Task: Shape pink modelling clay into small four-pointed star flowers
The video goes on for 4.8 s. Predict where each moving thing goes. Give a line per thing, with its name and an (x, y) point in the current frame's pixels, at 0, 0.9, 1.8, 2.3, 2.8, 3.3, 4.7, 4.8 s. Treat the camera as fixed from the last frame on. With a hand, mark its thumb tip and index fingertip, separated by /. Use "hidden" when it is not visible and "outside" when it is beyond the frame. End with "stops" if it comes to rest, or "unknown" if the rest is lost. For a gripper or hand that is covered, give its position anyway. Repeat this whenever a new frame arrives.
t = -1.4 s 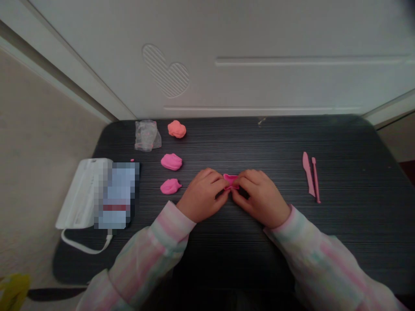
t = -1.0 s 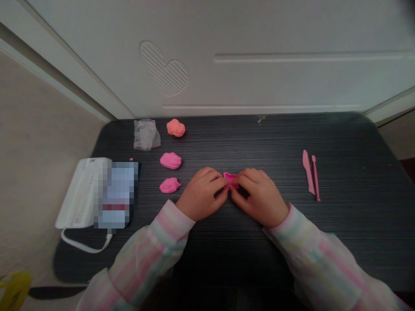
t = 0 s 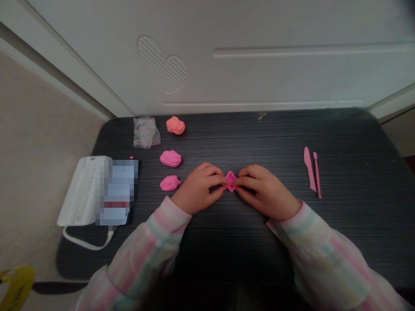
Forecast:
right hand: (237, 188)/(232, 188) (238, 188)/(232, 187) (237, 187)/(235, 188) (243, 187)/(235, 185) (242, 180)/(240, 183) (249, 189)/(248, 195) (238, 193)/(234, 192) (238, 193)/(234, 192)

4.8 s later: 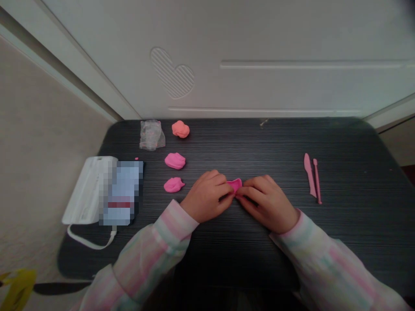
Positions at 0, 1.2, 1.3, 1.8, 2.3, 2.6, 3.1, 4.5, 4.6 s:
left hand: (233, 194)/(232, 196) (231, 196)/(229, 197) (232, 196)/(230, 196) (229, 191)/(229, 191) (229, 190)/(229, 190) (227, 189)/(229, 185) (230, 189)/(234, 187) (232, 193)/(240, 187) (232, 193)/(239, 187)
right hand: (240, 196)/(236, 195) (237, 195)/(240, 197) (236, 194)/(240, 197) (236, 193)/(237, 193) (234, 193)/(235, 193) (234, 193)/(235, 192) (241, 192)/(235, 188) (245, 186)/(240, 181) (244, 186)/(241, 182)

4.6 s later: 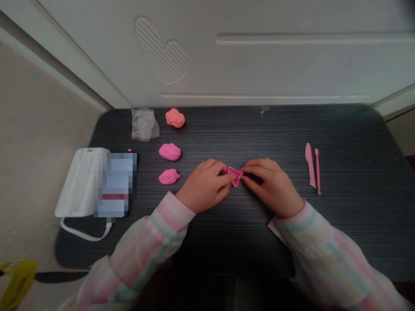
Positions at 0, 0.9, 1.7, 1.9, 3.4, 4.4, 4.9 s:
left hand: (229, 185)/(237, 179) (229, 184)/(236, 179) (227, 181)/(234, 169) (225, 180)/(232, 164) (226, 177)/(229, 166) (221, 171)/(224, 169) (228, 179)/(227, 175)
right hand: (242, 177)/(238, 173) (242, 177)/(239, 174) (242, 177)/(239, 175) (241, 177)/(239, 176) (241, 177)/(239, 176) (237, 185)/(242, 185) (241, 176)/(235, 169)

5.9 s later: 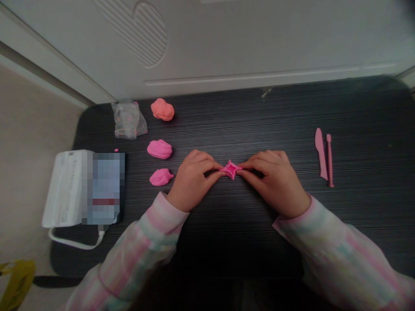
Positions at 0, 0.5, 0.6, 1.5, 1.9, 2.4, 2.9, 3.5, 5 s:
pink clay four-pointed star: (231, 169) (231, 170) (231, 170) (230, 169) (230, 170) (230, 170) (230, 170) (230, 171) (229, 182)
left hand: (228, 173)/(224, 171) (228, 173)/(222, 174) (228, 173)/(222, 172) (227, 174)/(223, 174) (215, 167)/(222, 158) (223, 171)/(225, 168) (223, 172)/(226, 168) (222, 171)/(226, 169) (225, 176)/(225, 183)
right hand: (238, 171)/(237, 170) (237, 171)/(237, 172) (238, 171)/(237, 171) (238, 171)/(236, 171) (245, 174)/(244, 171) (237, 176)/(235, 172) (236, 174)/(234, 172) (236, 175)/(237, 173) (240, 182)/(235, 178)

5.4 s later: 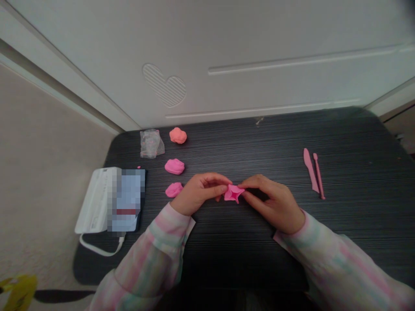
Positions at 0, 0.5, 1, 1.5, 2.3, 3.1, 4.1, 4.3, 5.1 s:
pink clay four-pointed star: (234, 194) (236, 200) (238, 208) (239, 207) (239, 208) (239, 210) (241, 207) (241, 208) (236, 189)
left hand: (230, 190)/(232, 186) (231, 198)/(231, 193) (233, 203)/(234, 199) (234, 205)/(235, 200) (232, 209)/(236, 199) (235, 208)/(233, 202) (236, 205)/(232, 200) (235, 204)/(231, 200) (230, 190)/(229, 183)
right hand: (243, 193)/(237, 190) (241, 197)/(237, 191) (243, 205)/(238, 201) (242, 205)/(240, 201) (244, 205)/(243, 201) (245, 205)/(243, 202) (247, 202)/(246, 201) (247, 202)/(246, 200) (249, 190)/(245, 177)

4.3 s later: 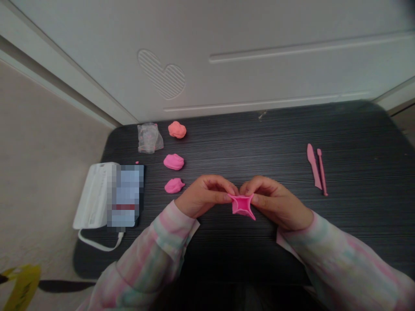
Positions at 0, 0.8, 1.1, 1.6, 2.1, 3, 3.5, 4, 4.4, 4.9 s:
pink clay four-pointed star: (243, 205) (237, 185) (235, 177) (237, 183) (237, 181) (237, 183) stops
left hand: (236, 201)/(232, 197) (231, 186)/(230, 180) (230, 181)/(229, 175) (233, 184)/(233, 179) (234, 183)/(234, 177) (231, 180)/(228, 170) (231, 181)/(231, 170) (230, 179)/(230, 165) (230, 179)/(227, 161) (227, 175)/(227, 162)
right hand: (249, 199)/(247, 197) (251, 187)/(247, 173) (243, 192)/(242, 182) (240, 191)/(239, 187) (241, 189)/(237, 185) (251, 185)/(246, 169) (245, 187)/(238, 182) stops

